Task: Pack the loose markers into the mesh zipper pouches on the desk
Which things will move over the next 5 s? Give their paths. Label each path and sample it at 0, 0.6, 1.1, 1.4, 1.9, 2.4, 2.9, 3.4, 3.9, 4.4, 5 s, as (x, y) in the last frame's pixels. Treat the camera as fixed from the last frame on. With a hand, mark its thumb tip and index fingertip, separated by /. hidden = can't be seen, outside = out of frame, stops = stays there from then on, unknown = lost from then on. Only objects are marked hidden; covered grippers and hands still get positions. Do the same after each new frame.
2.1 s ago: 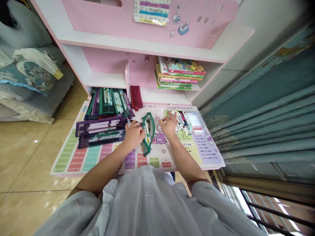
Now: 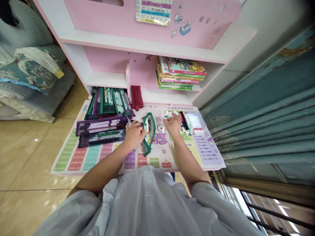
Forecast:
green mesh zipper pouch: (149, 133) (148, 134) (149, 134) (149, 134) (149, 133) (149, 133) (148, 133) (149, 134) (147, 136) (148, 131) (155, 131)
white marker: (166, 117) (148, 128) (148, 130) (148, 130) hidden hidden hidden hidden hidden hidden hidden
white marker: hidden (170, 119) (170, 119) (170, 119) (170, 119) (165, 117) (149, 127) (149, 129) hidden hidden hidden
left hand: (143, 130)/(144, 134) (143, 130)/(145, 134) (143, 130)/(144, 133) (143, 130)/(144, 133) (143, 130)/(144, 133) (143, 129)/(144, 133) (143, 130)/(144, 133) (142, 130)/(143, 133) (147, 133)/(148, 135) (136, 136)/(136, 133) (135, 134)/(137, 135)
right hand: (165, 120)/(164, 123) (147, 127)/(149, 130) (157, 129)/(152, 128) (159, 130)/(153, 127) (170, 123)/(172, 123) (163, 122)/(164, 124) (150, 129)/(151, 131) (156, 132)/(151, 131) (151, 134)/(150, 136) (154, 131)/(155, 132) (138, 137)/(138, 132)

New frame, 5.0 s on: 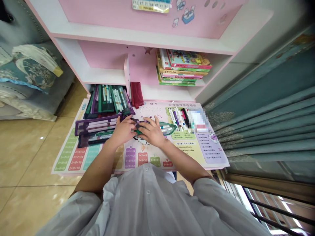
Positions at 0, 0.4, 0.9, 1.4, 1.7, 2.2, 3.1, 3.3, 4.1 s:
right hand: (138, 136)/(138, 131) (138, 134)/(137, 132) (137, 136)/(136, 133) (138, 133)/(137, 134) (139, 132)/(139, 133) (142, 129)/(143, 132) (144, 128)/(146, 131) (145, 128)/(146, 131) (149, 126)/(149, 130)

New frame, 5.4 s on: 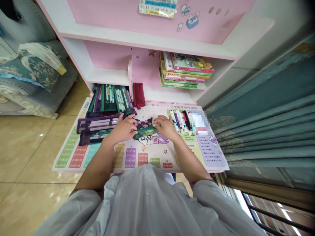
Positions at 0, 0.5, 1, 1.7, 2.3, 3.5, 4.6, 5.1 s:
green mesh zipper pouch: (153, 130) (153, 130) (153, 130) (153, 129) (153, 129) (153, 129) (154, 129) (133, 116)
left hand: (136, 132)/(135, 135) (136, 132)/(135, 135) (135, 131)/(135, 134) (135, 131)/(135, 134) (135, 131)/(135, 134) (134, 131)/(134, 134) (136, 133)/(135, 133) (113, 111)/(112, 111)
right hand: (153, 124)/(155, 128) (156, 124)/(157, 127) (158, 123)/(158, 125) (161, 122)/(161, 124) (164, 120)/(165, 123) (170, 118)/(170, 121) (169, 125)/(169, 121) (155, 115)/(155, 115)

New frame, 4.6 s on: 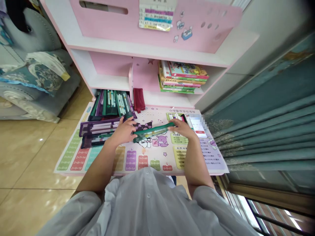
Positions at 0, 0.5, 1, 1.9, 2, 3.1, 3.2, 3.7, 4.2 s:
green mesh zipper pouch: (154, 132) (134, 119) (105, 114) stops
red mesh zipper pouch: (139, 99) (139, 99) (139, 99) (139, 99) (138, 100) (159, 103) (156, 111) (148, 135) (147, 138)
left hand: (136, 135)/(135, 136) (115, 114)/(114, 115) (83, 111)/(84, 113) (105, 112)/(103, 111) (112, 114)/(110, 113) (145, 123)/(143, 116) (149, 125)/(143, 113) (152, 134)/(152, 136) (160, 138)/(159, 134)
right hand: (169, 128)/(169, 124) (155, 119)/(155, 118) (122, 107)/(124, 104) (144, 111)/(142, 105) (145, 111)/(141, 105) (177, 108)/(176, 107) (174, 113)/(174, 112) (164, 132)/(162, 126) (163, 136)/(162, 136)

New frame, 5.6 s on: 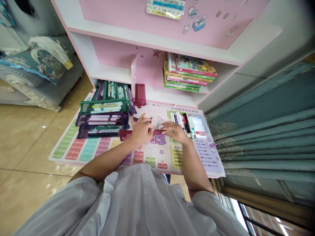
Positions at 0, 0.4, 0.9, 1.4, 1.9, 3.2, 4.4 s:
red mesh zipper pouch: (143, 134) (144, 133) (147, 131) (148, 131) (149, 131) (149, 130) (149, 137)
left hand: (151, 129)/(152, 132) (149, 129)/(150, 132) (145, 127)/(145, 131) (142, 127)/(142, 131) (138, 127)/(138, 131) (129, 126)/(126, 129) (149, 132)/(145, 138)
right hand: (162, 134)/(161, 133) (162, 133)/(161, 132) (165, 131)/(164, 130) (166, 131)/(165, 130) (167, 131)/(165, 130) (169, 129)/(168, 129) (165, 125)/(164, 121)

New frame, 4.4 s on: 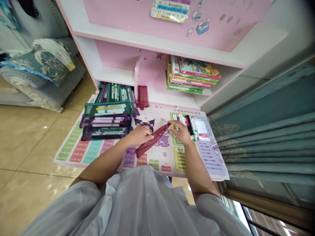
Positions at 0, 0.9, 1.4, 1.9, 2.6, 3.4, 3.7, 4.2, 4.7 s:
red mesh zipper pouch: (153, 140) (153, 136) (154, 134) (154, 134) (153, 132) stops
white marker: (175, 118) (174, 120) (160, 127) (154, 129) hidden hidden hidden hidden hidden
white marker: hidden hidden (176, 123) (176, 123) (176, 123) (162, 125) (154, 126) (152, 128) hidden
left hand: (153, 135)/(149, 140) (153, 134)/(151, 138) (150, 132)/(151, 136) (150, 132)/(151, 136) (150, 129)/(149, 134) stops
right hand: (169, 127)/(168, 123) (172, 125)/(173, 127) (159, 126)/(160, 130) (154, 130)/(155, 134) (174, 122)/(175, 123) unknown

